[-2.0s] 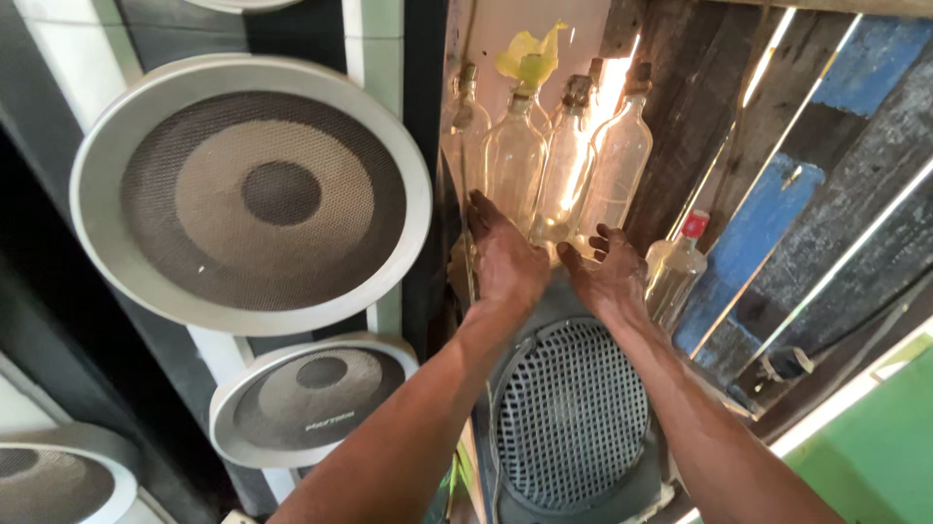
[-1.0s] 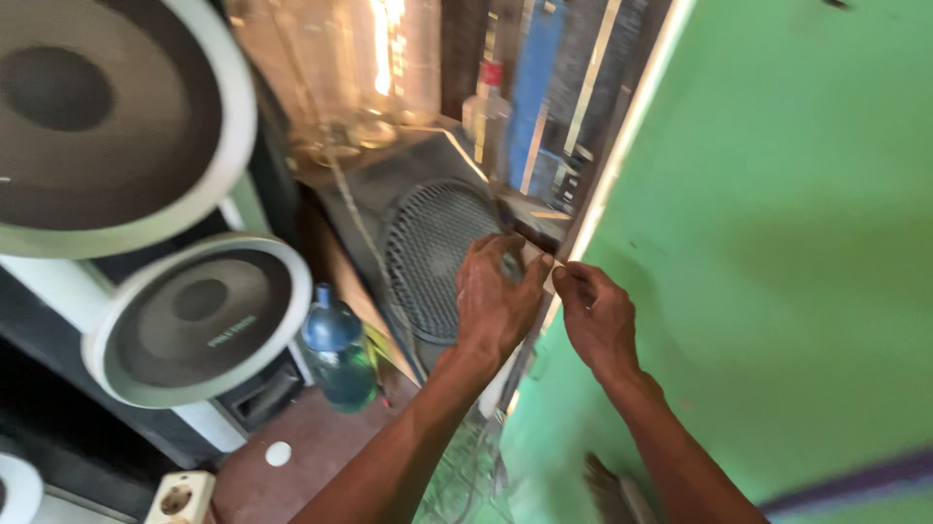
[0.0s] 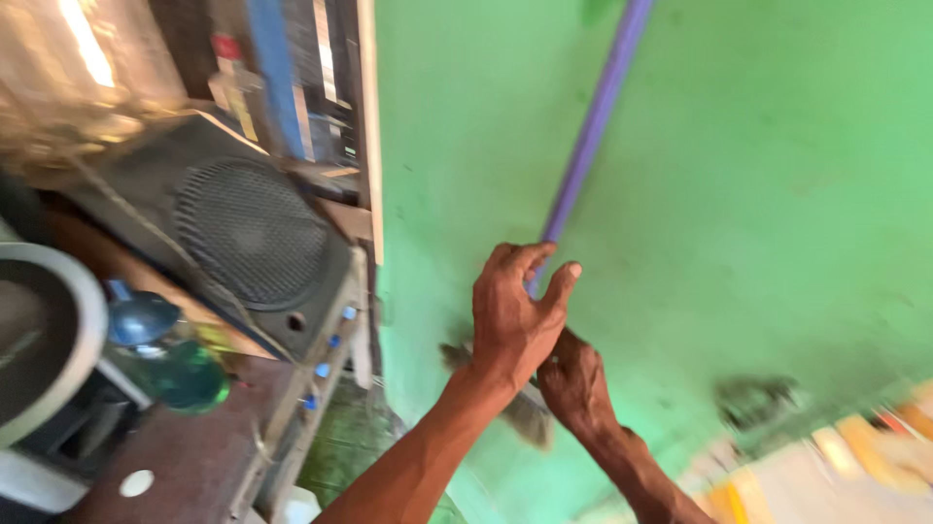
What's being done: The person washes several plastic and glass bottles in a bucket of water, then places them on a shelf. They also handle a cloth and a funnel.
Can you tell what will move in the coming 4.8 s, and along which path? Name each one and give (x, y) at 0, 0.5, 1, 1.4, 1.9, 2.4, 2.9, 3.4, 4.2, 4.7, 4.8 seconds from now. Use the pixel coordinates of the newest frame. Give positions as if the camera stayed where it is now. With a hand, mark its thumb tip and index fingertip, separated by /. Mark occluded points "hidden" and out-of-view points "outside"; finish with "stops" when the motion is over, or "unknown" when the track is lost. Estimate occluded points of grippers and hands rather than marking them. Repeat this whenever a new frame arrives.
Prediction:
left hand: (573, 267)/(550, 245) (907, 486)/(874, 434) outside outside unknown
right hand: (546, 344)/(537, 333) (826, 483)/(806, 470) outside outside unknown

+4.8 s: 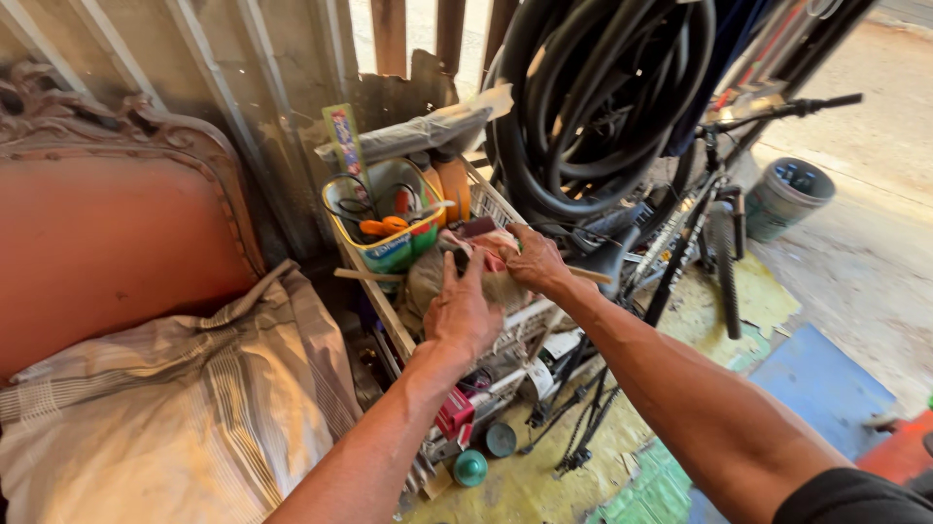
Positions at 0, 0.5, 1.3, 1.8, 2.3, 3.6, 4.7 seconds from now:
stained red-pink cloth: (469, 265) (464, 281) (746, 118) (746, 311) (869, 402) (844, 397) (776, 389)
left hand: (501, 313)/(476, 249) (442, 318)/(435, 309) (654, 164)/(679, 184) (798, 239)/(821, 218) (920, 340)/outside (926, 405)/outside (853, 356)/(817, 337)
right hand: (498, 247)/(506, 225) (475, 270)/(479, 273) (883, 39)/(852, 27) (817, 299)/(799, 271) outside outside/(900, 414) (846, 361)/(801, 356)

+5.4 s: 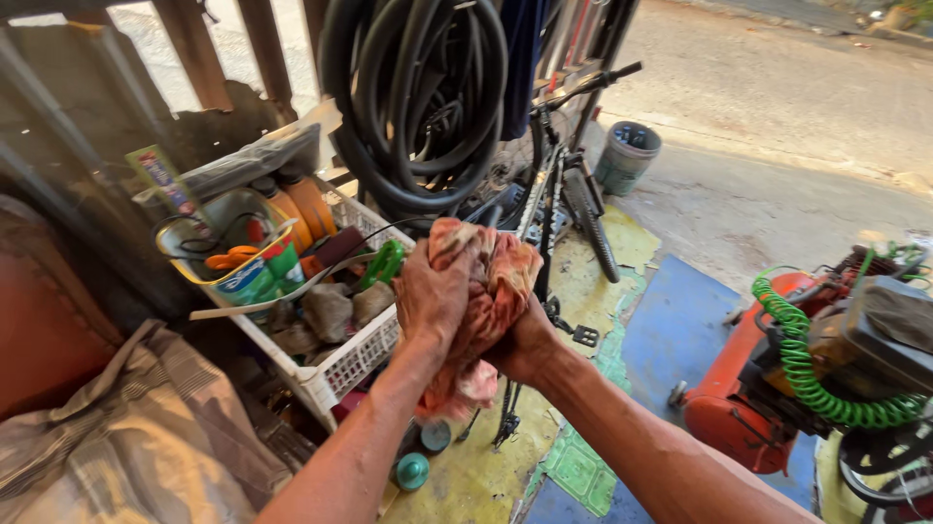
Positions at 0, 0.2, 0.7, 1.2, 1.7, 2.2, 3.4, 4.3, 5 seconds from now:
stained red-pink cloth: (484, 298) (436, 270) (488, 321) (513, 212) (485, 240) (487, 225) (497, 133) (370, 257) hidden
left hand: (479, 243)/(455, 258) (427, 224)/(414, 226) (477, 270)/(456, 283) (499, 257)/(487, 277) (487, 278)/(480, 292) (491, 276)/(483, 285) (457, 193)/(469, 208) (514, 244)/(492, 238) (777, 236)/(742, 236)
right hand: (498, 272)/(465, 281) (453, 248)/(426, 260) (514, 280)/(486, 286) (502, 216)/(499, 215) (452, 274)/(428, 257) (471, 225)/(465, 205) (510, 83)/(485, 89) (537, 270)/(530, 272) (802, 259)/(784, 260)

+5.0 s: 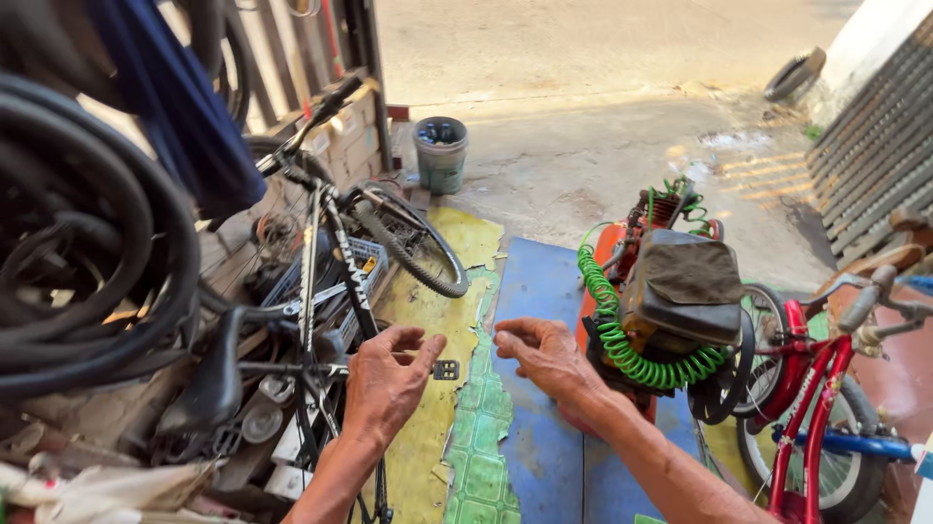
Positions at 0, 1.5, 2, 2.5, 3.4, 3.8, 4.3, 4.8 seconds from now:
left hand: (441, 338)/(421, 335) (509, 79)/(496, 87) (529, 23)/(518, 31) outside outside outside outside outside
right hand: (498, 337)/(495, 331) (517, 91)/(514, 96) (534, 27)/(529, 32) outside outside outside outside outside

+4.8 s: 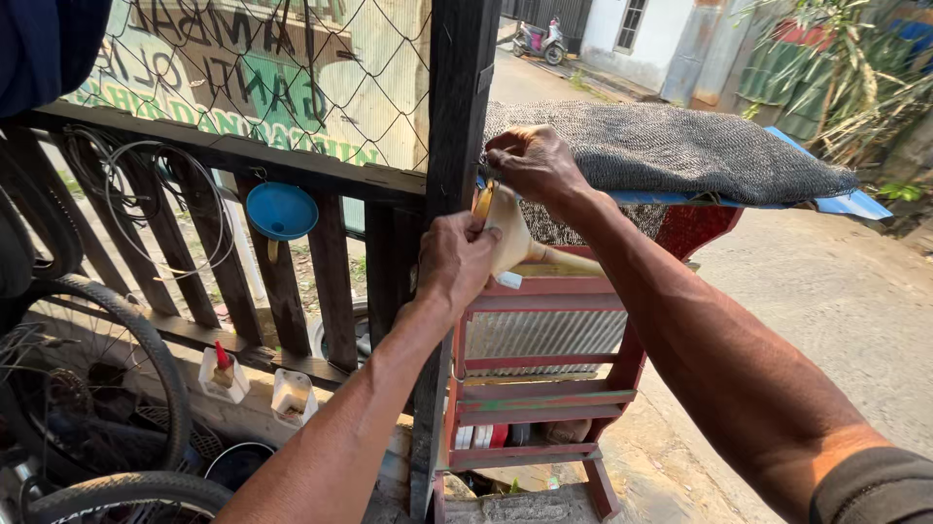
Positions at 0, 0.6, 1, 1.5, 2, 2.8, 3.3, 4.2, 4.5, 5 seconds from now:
yellowish plastic funnel: (504, 233) (518, 219) (520, 212) (524, 209) (517, 217) (490, 346) (441, 463) outside outside outside
left hand: (499, 228)/(498, 234) (518, 212)/(516, 220) (521, 205)/(516, 214) (522, 199)/(516, 206) (515, 208)/(514, 223) (498, 362)/(488, 354) (450, 498)/(449, 485) outside outside outside
right hand: (491, 152)/(486, 150) (497, 156)/(491, 155) (514, 151)/(487, 149) (506, 139)/(487, 148) (482, 152)/(482, 160) (492, 304)/(493, 306) (469, 443)/(463, 426) outside outside outside

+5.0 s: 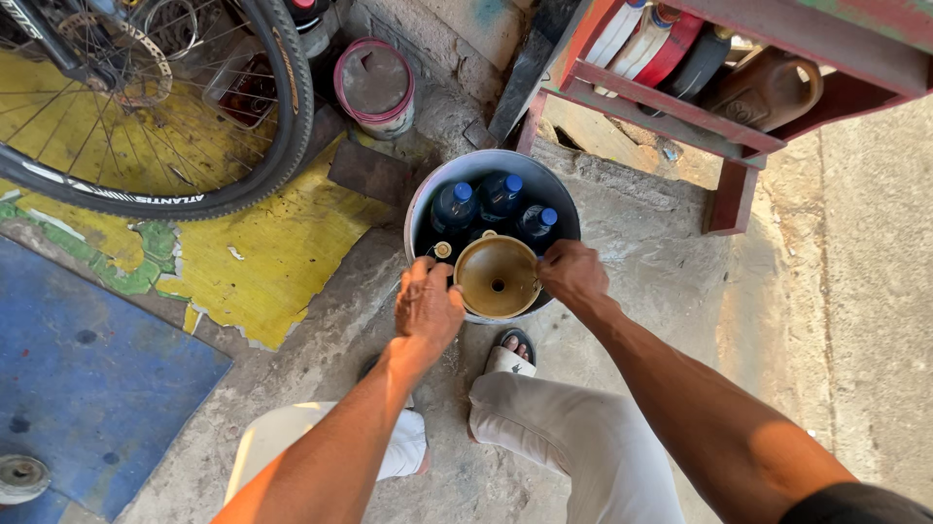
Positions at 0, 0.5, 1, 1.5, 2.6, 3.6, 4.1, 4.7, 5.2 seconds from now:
yellowish plastic funnel: (497, 277) (501, 275) (499, 276) (499, 276) (505, 278) (288, 456) outside hidden hidden
grey bucket of bottles: (491, 236) (491, 236) (491, 236) (491, 236) (492, 234) (202, 369) outside hidden hidden
left hand: (457, 288)/(449, 270) (503, 308)/(496, 280) (496, 322)/(488, 293) (475, 328)/(461, 295) (508, 236)/(481, 207) outside/(98, 206) unknown
right hand: (542, 264)/(548, 263) (558, 289)/(516, 289) (542, 295)/(505, 301) (536, 308)/(497, 314) (503, 187)/(524, 209) outside unknown

